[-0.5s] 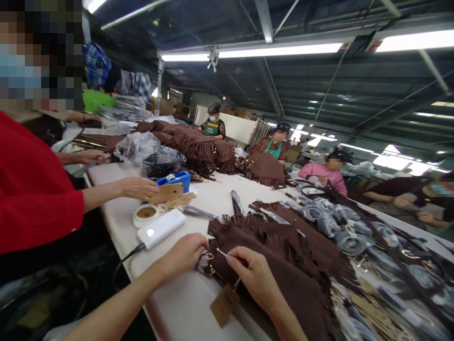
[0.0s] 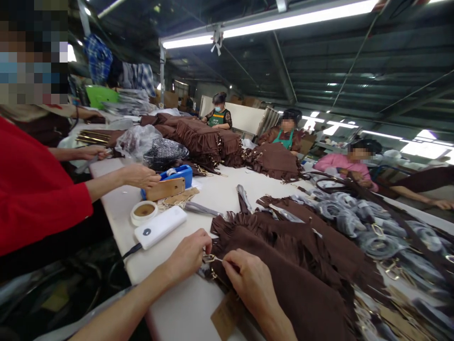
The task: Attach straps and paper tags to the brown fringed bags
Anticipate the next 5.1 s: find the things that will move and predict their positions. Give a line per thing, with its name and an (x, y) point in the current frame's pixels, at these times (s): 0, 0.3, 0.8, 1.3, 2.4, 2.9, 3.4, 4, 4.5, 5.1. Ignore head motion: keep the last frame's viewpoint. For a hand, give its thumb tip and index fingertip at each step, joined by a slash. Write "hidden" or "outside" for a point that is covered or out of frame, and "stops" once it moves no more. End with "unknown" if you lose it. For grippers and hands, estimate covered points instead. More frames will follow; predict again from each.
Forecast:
left hand: (199, 252)/(209, 256) (202, 256)/(210, 261) (202, 258)/(211, 260) (202, 259)/(211, 260) (202, 251)/(208, 254) (207, 255)/(214, 261) (206, 243)/(209, 250) (204, 244)/(208, 243) (204, 239)/(206, 240) (203, 240)/(206, 240)
right hand: (228, 261)/(226, 270) (227, 260)/(226, 270) (225, 258)/(225, 268) (224, 258)/(222, 266) (230, 255)/(222, 257) (226, 258)/(220, 258) (222, 250)/(217, 258) (219, 249)/(212, 255) (216, 247)/(212, 254) (213, 248)/(208, 256)

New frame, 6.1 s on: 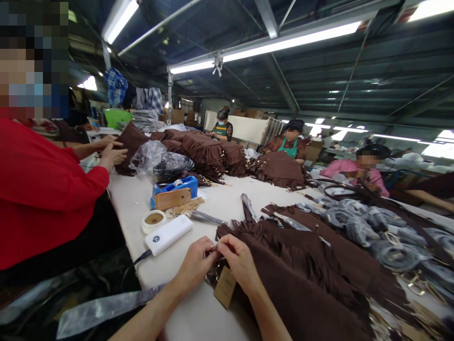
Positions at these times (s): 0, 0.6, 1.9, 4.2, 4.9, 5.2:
brown fringed bag: (294, 289) (294, 290) (288, 278) (226, 207) (220, 206) (220, 207)
brown paper tag: (226, 287) (230, 281) (176, 224) hidden hidden hidden
brown fringed bag: hidden hidden hidden (275, 254) (309, 253) (330, 253)
left hand: (218, 252)/(216, 263) (214, 250)/(211, 254) (174, 221)/(177, 209) unknown
right hand: (220, 244)/(220, 252) (225, 244)/(225, 248) (228, 245)/(222, 246) (276, 281)/(263, 261) unknown

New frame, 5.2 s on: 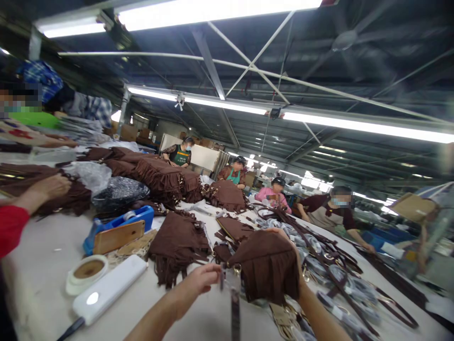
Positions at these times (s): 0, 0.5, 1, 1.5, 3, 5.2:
brown fringed bag: (264, 265) (235, 308) (243, 313) (227, 324) hidden hidden
left hand: (217, 276)/(225, 273) (207, 326)/(211, 317) outside (166, 279)/(161, 291) unknown
right hand: (273, 240)/(264, 233) (262, 293)/(251, 294) outside outside outside unknown

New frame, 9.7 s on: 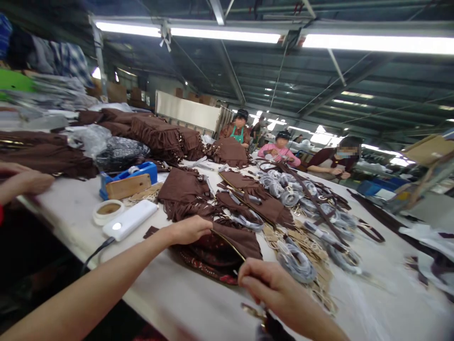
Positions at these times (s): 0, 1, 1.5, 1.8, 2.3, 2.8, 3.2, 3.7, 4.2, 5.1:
brown fringed bag: (213, 248) (208, 236) (213, 232) (216, 230) (215, 234) (214, 234) (214, 232) (215, 227) stops
coiled strap in plastic wrap: (272, 329) (262, 304) (266, 295) (264, 295) (262, 300) (256, 304) (256, 302) (261, 287) stops
left hand: (210, 233)/(206, 240) (225, 254)/(235, 254) unknown
right hand: (244, 281)/(247, 296) (243, 262)/(248, 275) (253, 250)/(256, 265) (254, 249)/(256, 262) (253, 255)/(251, 264) (252, 254)/(247, 256) (248, 248)/(243, 252) (259, 250)/(256, 242) (252, 243)/(255, 240) (248, 239)/(249, 239)

